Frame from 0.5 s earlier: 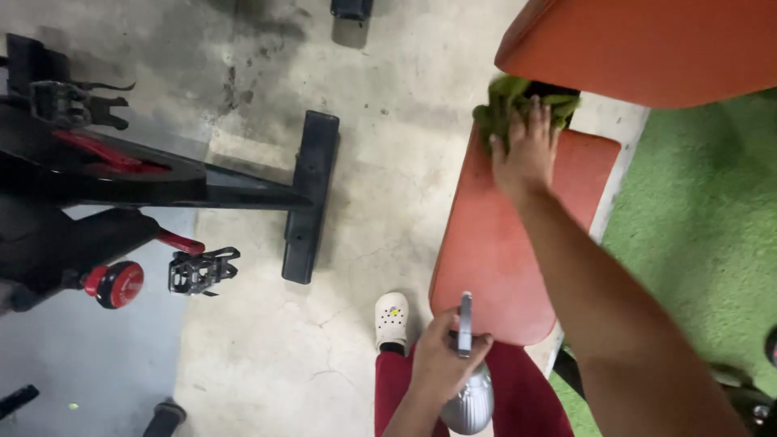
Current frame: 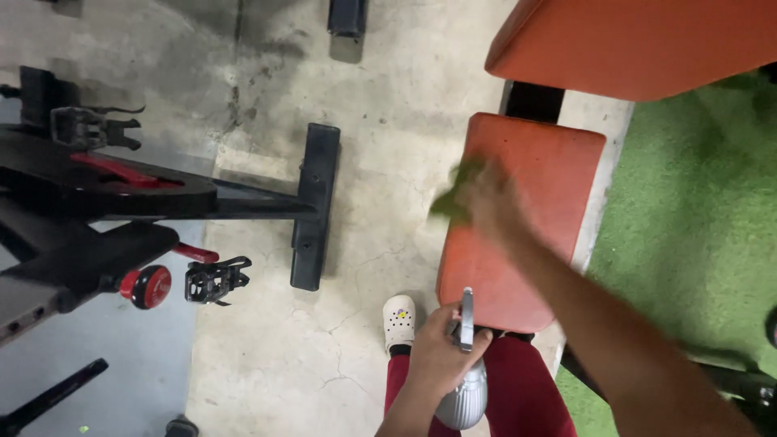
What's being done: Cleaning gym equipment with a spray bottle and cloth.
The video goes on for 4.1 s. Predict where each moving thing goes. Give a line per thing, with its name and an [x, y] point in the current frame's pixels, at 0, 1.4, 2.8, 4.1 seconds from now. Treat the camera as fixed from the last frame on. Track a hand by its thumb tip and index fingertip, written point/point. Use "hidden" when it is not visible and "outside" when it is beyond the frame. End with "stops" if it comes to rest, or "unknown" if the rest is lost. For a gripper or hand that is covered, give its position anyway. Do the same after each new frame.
green cleaning cloth: [461, 194] [473, 289] [491, 264] [533, 299]
gray ribbed spray bottle: [463, 378] [467, 407] [510, 384] outside
left hand: [488, 336]/[466, 310] [496, 369]/[475, 347] [545, 346]/[518, 316] [482, 403]/[460, 357]
right hand: [467, 218]/[461, 185] [473, 325]/[469, 289] [493, 305]/[488, 271] [524, 300]/[526, 305]

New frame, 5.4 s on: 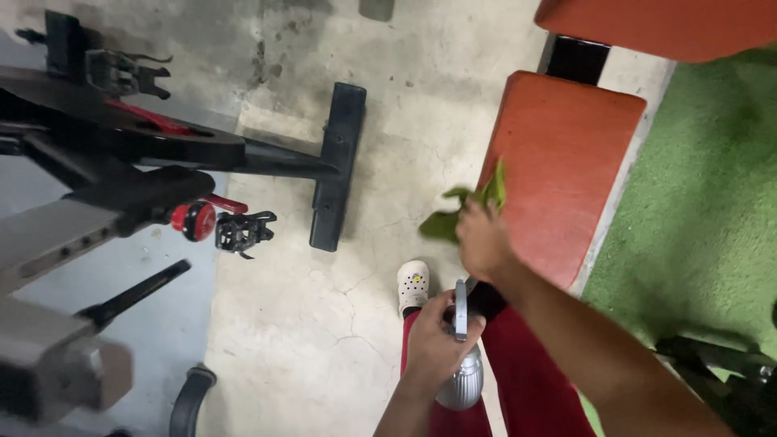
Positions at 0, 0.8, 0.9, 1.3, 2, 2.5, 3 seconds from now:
green cleaning cloth: [466, 209] [549, 290] [549, 288] [500, 340] [566, 256] [550, 256] [539, 243]
gray ribbed spray bottle: [460, 363] outside outside [414, 425] [480, 321] [472, 254] [475, 223]
left hand: [482, 322]/[464, 296] [501, 419]/[482, 370] [497, 432]/[481, 389] [466, 413]/[456, 366] [515, 316]/[517, 284] [502, 255]/[508, 229] [500, 230]/[506, 207]
right hand: [467, 241]/[470, 228] [530, 303]/[544, 275] [508, 295]/[522, 265] [484, 347]/[499, 330] [531, 244]/[574, 240] [528, 249]/[557, 250] [521, 236]/[547, 242]

